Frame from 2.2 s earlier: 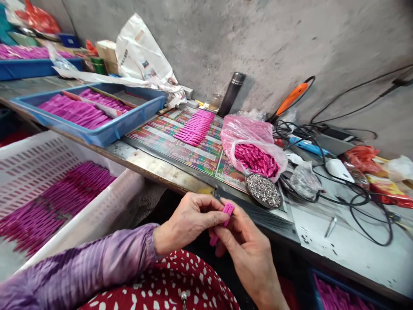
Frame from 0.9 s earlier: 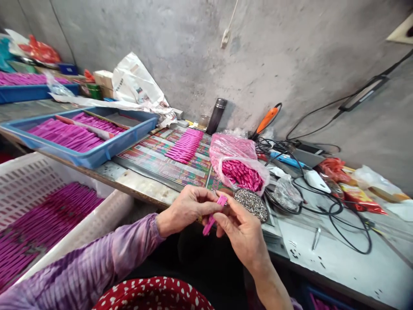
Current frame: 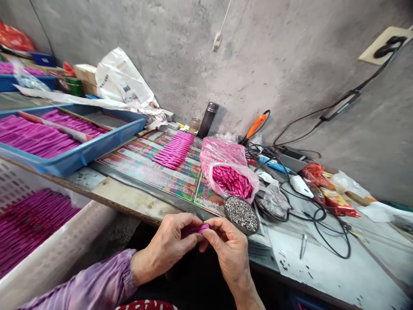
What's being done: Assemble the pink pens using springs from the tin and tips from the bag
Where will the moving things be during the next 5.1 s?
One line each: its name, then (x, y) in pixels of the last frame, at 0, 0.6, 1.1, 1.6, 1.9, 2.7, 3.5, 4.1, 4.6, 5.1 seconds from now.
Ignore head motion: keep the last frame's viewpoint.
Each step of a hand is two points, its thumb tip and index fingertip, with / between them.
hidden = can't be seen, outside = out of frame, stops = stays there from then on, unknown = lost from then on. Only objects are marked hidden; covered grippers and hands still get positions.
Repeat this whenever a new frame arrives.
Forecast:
pink pen body: (195, 230) (189, 223) (182, 220) (181, 223) (185, 244) (185, 259) (175, 269) (175, 277) (176, 277) (184, 263)
shiny pink pen tip: hidden hidden hidden (232, 191) (220, 239) (213, 254) (195, 267) (191, 275) (190, 275) (197, 263)
left hand: (204, 233)/(205, 236) (194, 222)/(198, 224) (187, 218)/(190, 221) (186, 226)/(191, 226) (189, 245)/(195, 246) (187, 260)/(194, 260) (185, 268)/(186, 268) (182, 272)/(183, 276) (182, 274)/(182, 276) (186, 260)/(189, 263)
right hand: (202, 227)/(202, 229) (231, 182)/(229, 184) (232, 177)/(230, 177) (231, 193)/(230, 191) (216, 239)/(214, 234) (208, 257)/(207, 249) (189, 270)/(186, 264) (186, 278)/(183, 272) (185, 277)/(182, 273) (197, 264)/(195, 252)

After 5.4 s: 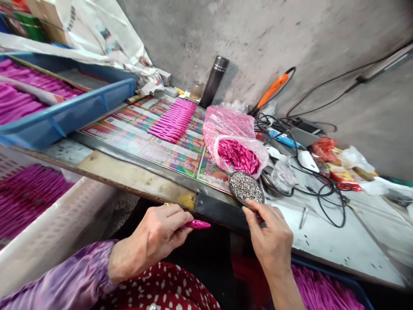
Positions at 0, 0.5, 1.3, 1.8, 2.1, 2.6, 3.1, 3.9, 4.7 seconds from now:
pink pen body: (187, 225) (185, 221) (185, 229) (190, 238) (192, 239) (191, 233) (191, 228) (189, 227) (184, 231)
shiny pink pen tip: (200, 225) (198, 220) (199, 229) (197, 237) (196, 239) (195, 237) (200, 228) (198, 227) (198, 231)
left hand: (188, 222)/(192, 224) (190, 218)/(193, 220) (186, 230)/(191, 231) (191, 235)/(191, 239) (191, 237)/(189, 244) (187, 238)/(191, 243) (192, 226)/(193, 230) (188, 224)/(191, 227) (187, 230)/(191, 233)
right hand: (246, 207)/(244, 202) (244, 202)/(242, 197) (244, 206)/(242, 209) (206, 233)/(202, 241) (205, 237)/(196, 241) (199, 233)/(196, 240) (245, 204)/(242, 200) (243, 201)/(238, 200) (238, 211)/(236, 215)

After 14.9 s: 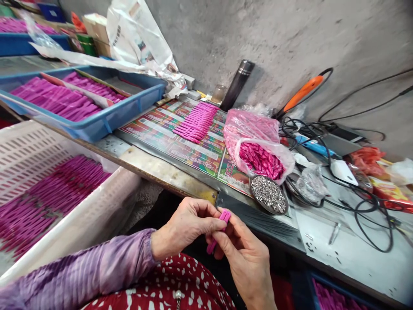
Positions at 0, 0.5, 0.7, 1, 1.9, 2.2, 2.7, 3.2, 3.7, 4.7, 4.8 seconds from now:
pink pen body half: (217, 231) (234, 195) (241, 174) (241, 167) (217, 221) (232, 201) (217, 199) (212, 192) (212, 193) (214, 223) (213, 224)
pink pen body half: (221, 233) (238, 196) (244, 176) (245, 169) (220, 225) (234, 204) (219, 201) (213, 194) (213, 195) (215, 225) (214, 226)
shiny pink pen tip: hidden hidden hidden hidden hidden hidden hidden hidden (275, 160) (239, 226) (239, 227)
left hand: (235, 224)/(220, 227) (261, 187)/(238, 190) (270, 165)/(245, 169) (267, 158)/(245, 163) (237, 221)/(226, 218) (241, 211)/(237, 211) (225, 201)/(228, 204) (217, 192)/(220, 196) (218, 195)/(221, 197) (217, 224)/(222, 226) (217, 225)/(221, 226)
right hand: (214, 228)/(214, 210) (229, 190)/(230, 177) (234, 170)/(233, 165) (236, 162)/(233, 159) (231, 209)/(228, 210) (236, 199)/(234, 201) (257, 183)/(251, 185) (273, 160)/(271, 164) (274, 159)/(273, 159) (233, 227)/(232, 220) (232, 228)/(231, 221)

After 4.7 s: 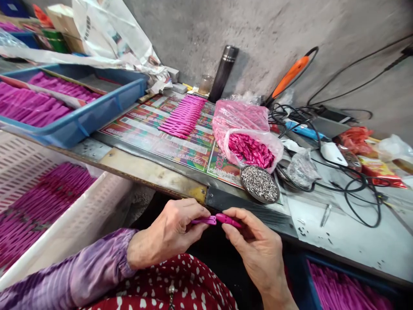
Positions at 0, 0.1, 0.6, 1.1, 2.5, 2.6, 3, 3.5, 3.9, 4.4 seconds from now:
pink pen body half: (203, 220) (202, 221) (201, 222) (198, 230) (193, 236) (192, 235) (193, 238) (188, 242) (187, 245) (189, 247)
pink pen body half: (204, 222) (204, 223) (202, 224) (199, 232) (193, 238) (193, 238) (194, 240) (189, 244) (188, 247) (190, 249)
shiny pink pen tip: (228, 220) (228, 221) (223, 223) (215, 228) (209, 233) (208, 234) (202, 237) (202, 242) (200, 246) (200, 247)
left hand: (206, 221)/(211, 222) (206, 222)/(211, 222) (203, 223)/(208, 223) (198, 230)/(204, 231) (192, 235)/(196, 236) (192, 234)/(195, 237) (192, 236)/(195, 239) (192, 241)/(195, 243) (192, 245)/(191, 250) (193, 246)/(190, 252)
right hand: (222, 222)/(221, 215) (222, 223)/(221, 216) (219, 225)/(218, 218) (210, 228)/(208, 224) (210, 230)/(206, 234) (209, 230)/(206, 237) (205, 230)/(203, 244) (201, 244)/(198, 238) (197, 248)/(194, 243) (196, 249)/(193, 247)

